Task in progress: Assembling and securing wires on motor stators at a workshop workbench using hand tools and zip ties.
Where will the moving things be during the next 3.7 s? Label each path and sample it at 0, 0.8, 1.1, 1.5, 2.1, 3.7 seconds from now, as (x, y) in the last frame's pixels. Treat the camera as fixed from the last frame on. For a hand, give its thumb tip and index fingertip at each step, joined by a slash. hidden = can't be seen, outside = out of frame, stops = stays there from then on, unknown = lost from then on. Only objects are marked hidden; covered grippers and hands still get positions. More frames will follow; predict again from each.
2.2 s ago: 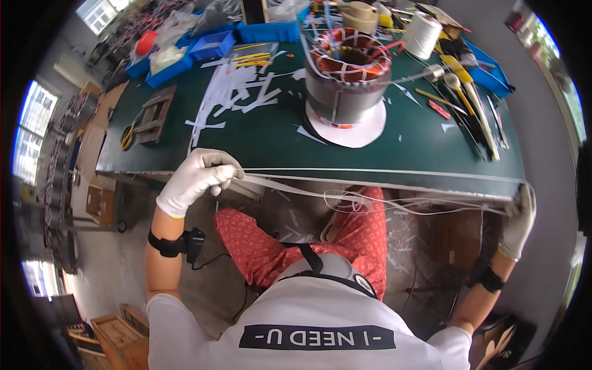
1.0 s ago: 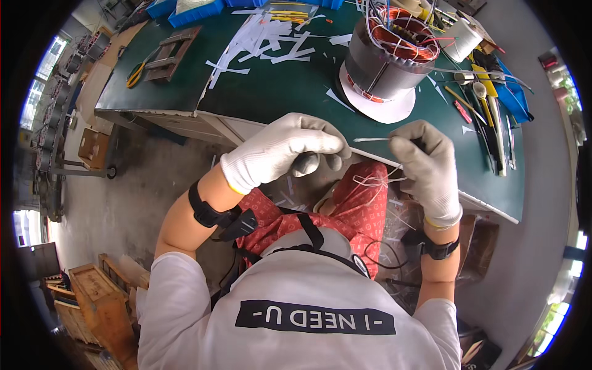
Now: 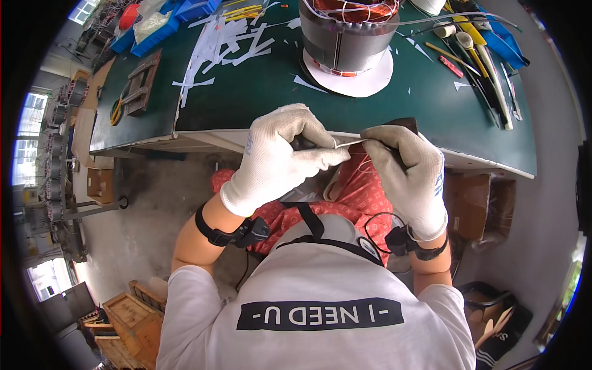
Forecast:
white binding cord: (352, 143) (346, 154) (351, 148) (374, 136) (370, 148) (326, 150)
red utility knife: (450, 67) (450, 67) (450, 67) (446, 62) (440, 79) (337, 159)
dark flat lacing tool: (402, 126) (406, 159) (409, 140) hidden hidden hidden
left hand: (335, 157)/(323, 151) (307, 141)/(303, 121) (310, 152)/(310, 159) (291, 101)/(297, 123) (322, 149)/(322, 149) (313, 134)/(315, 149)
right hand: (373, 146)/(369, 136) (379, 179)/(376, 171) (383, 160)/(381, 150) (451, 67)/(447, 63) (435, 79)/(436, 76) (327, 165)/(340, 168)

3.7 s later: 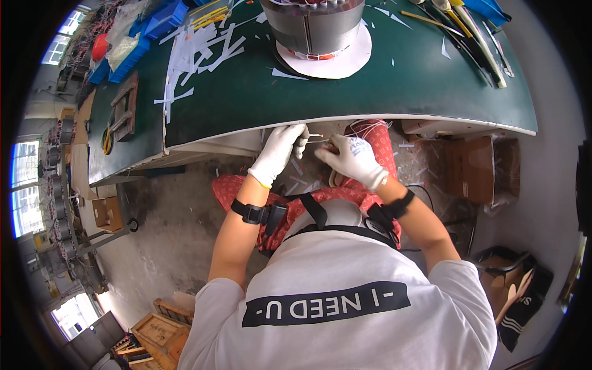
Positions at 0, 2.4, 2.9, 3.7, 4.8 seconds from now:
white binding cord: (316, 139) (457, 169) (424, 101) (430, 97) hidden
motor stator with copper windings and lead wires: (314, 20) outside outside stops
red utility knife: (329, 146) (409, 14) stops
dark flat lacing tool: hidden (505, 116) (437, 45) hidden (408, 85)
left hand: (299, 125)/(304, 140) (355, 19)/outside (288, 47)/(251, 13) (402, 189)/(395, 96) outside
right hand: (320, 154)/(334, 154) (487, 189)/(489, 169) (418, 41)/(419, 39) (403, 41)/(403, 24) (392, 92)/(393, 87)

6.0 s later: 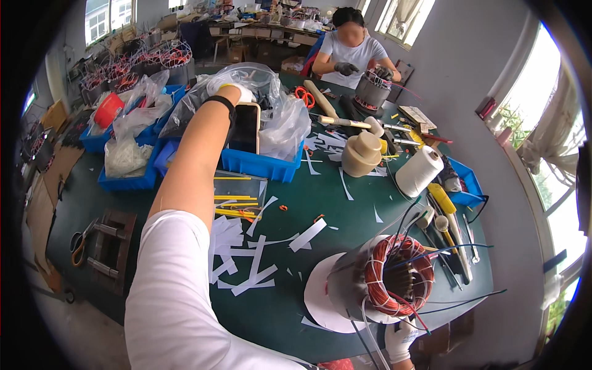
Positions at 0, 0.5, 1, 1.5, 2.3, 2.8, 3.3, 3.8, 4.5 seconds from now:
dark flat lacing tool: (408, 315) (408, 314) (408, 314) (405, 299) (440, 289) (457, 283) (456, 283) (457, 282) (428, 274)
handful of short black sleeves: hidden (261, 85) (321, 58) (290, 275) (421, 278) (437, 252) (443, 250) (435, 254) (435, 254)
white paper scrap: hidden hidden hidden hidden (420, 257) (420, 257) (420, 257) (399, 226) (408, 260)
left hand: (247, 104)/(252, 103) (264, 93)/(264, 81) (334, 75)/(333, 66) (308, 298)/(301, 287) (427, 284)/(424, 279) (435, 258)/(436, 250) (441, 272)/(443, 239) (399, 228)/(383, 212) (399, 260)/(389, 241)
right hand: (392, 319)/(397, 318) (392, 323)/(395, 321) (394, 315)/(395, 312) (393, 305)/(395, 301) (428, 230)/(426, 221) (447, 287)/(448, 281) (446, 286)/(448, 279) (445, 285)/(451, 276) (419, 283)/(418, 272)

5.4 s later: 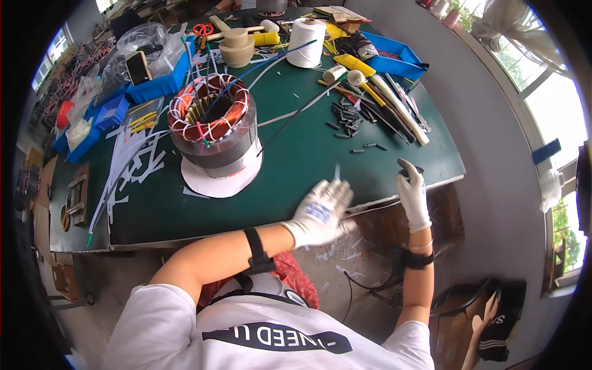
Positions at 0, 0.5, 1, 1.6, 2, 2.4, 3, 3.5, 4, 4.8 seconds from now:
white binding cord: (375, 208) (361, 211) hidden hidden hidden hidden (256, 235) (249, 213) stops
motor stator with copper windings and lead wires: (214, 126) (214, 126) (214, 126) (214, 126) (214, 126) (214, 126) (218, 120) (230, 121) (233, 120) (224, 118)
dark flat lacing tool: (417, 170) (395, 139) (344, 110) (278, 82) (286, 112) (300, 168) (270, 165) (270, 131) (253, 136) (228, 144)
short black sleeve: hidden hidden (298, 101) (292, 98) (288, 97) (272, 193) (259, 179) (257, 130) (228, 125) (219, 160)
left hand: (352, 223)/(346, 190) (357, 182)/(353, 152) (322, 142)/(319, 127) (281, 192)/(290, 184) (281, 190)/(290, 181) (262, 196)/(261, 191) (196, 160)/(197, 140) (214, 134)/(211, 117) (214, 131)/(211, 119) (204, 155)/(205, 142)
right hand: (402, 177)/(399, 163) (377, 139)/(382, 128) (354, 127)/(360, 119) (272, 92)/(274, 90) (292, 101)/(292, 99) (289, 188)/(287, 169) (265, 179)/(260, 164) (263, 138)/(273, 130) (228, 125)/(247, 133) (220, 150)/(221, 150)

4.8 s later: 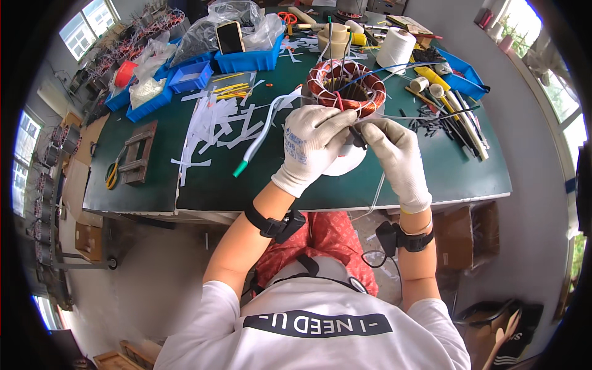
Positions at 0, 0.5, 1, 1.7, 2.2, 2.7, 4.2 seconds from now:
white binding cord: (377, 192) (382, 181) (383, 189) (384, 202) (384, 196) (386, 190) (385, 196)
motor stator with copper windings and lead wires: (345, 102) (338, 102) (341, 102) (338, 103) (339, 104) (342, 109) (336, 111)
dark flat lacing tool: (372, 125) (350, 76) (360, 92) (374, 114) (378, 112) (384, 105) (381, 99)
short black sleeve: (357, 137) (337, 142) (317, 147) (333, 127) (347, 118) (349, 113) (357, 109)
left hand: (340, 129)/(352, 117) (339, 142)/(337, 132) (320, 142)/(326, 130) (343, 139)/(337, 114) (344, 127)/(341, 116) (340, 144)/(358, 84) (350, 117)/(366, 102)
right hand: (366, 128)/(359, 128) (347, 109)/(339, 93) (340, 170)/(337, 160) (355, 133)/(354, 123) (362, 130)/(361, 122) (367, 123)/(363, 113) (367, 120)/(368, 113)

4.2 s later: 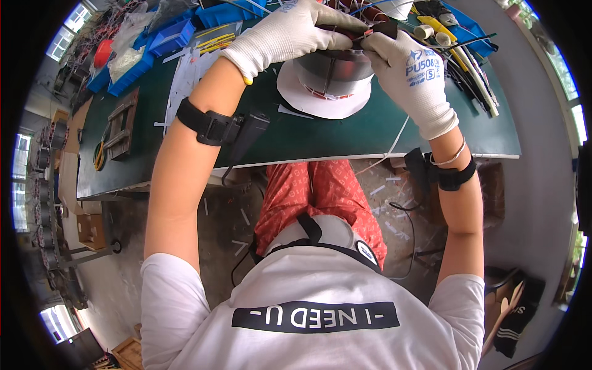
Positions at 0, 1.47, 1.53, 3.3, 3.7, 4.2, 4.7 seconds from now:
white binding cord: (396, 141) (410, 127) (410, 123) (407, 124) (392, 158) (428, 125) (405, 106)
motor stator with copper windings and lead wires: (331, 51) (351, 53) (351, 52) (352, 40) (349, 41) (347, 33) (348, 35)
dark flat lacing tool: (385, 30) (398, 25) (396, 23) (411, 29) (422, 110) (420, 76) (417, 47)
left hand: (350, 48)/(366, 33) (352, 50)/(358, 32) (351, 49)/(357, 31) (349, 50)/(351, 31) (351, 55)/(357, 38) stops
right hand: (370, 52)/(370, 45) (386, 50)/(383, 40) (385, 50)/(382, 41) (375, 47)/(380, 45) (397, 118)/(399, 114) (458, 47)/(461, 26) (400, 43)/(398, 43)

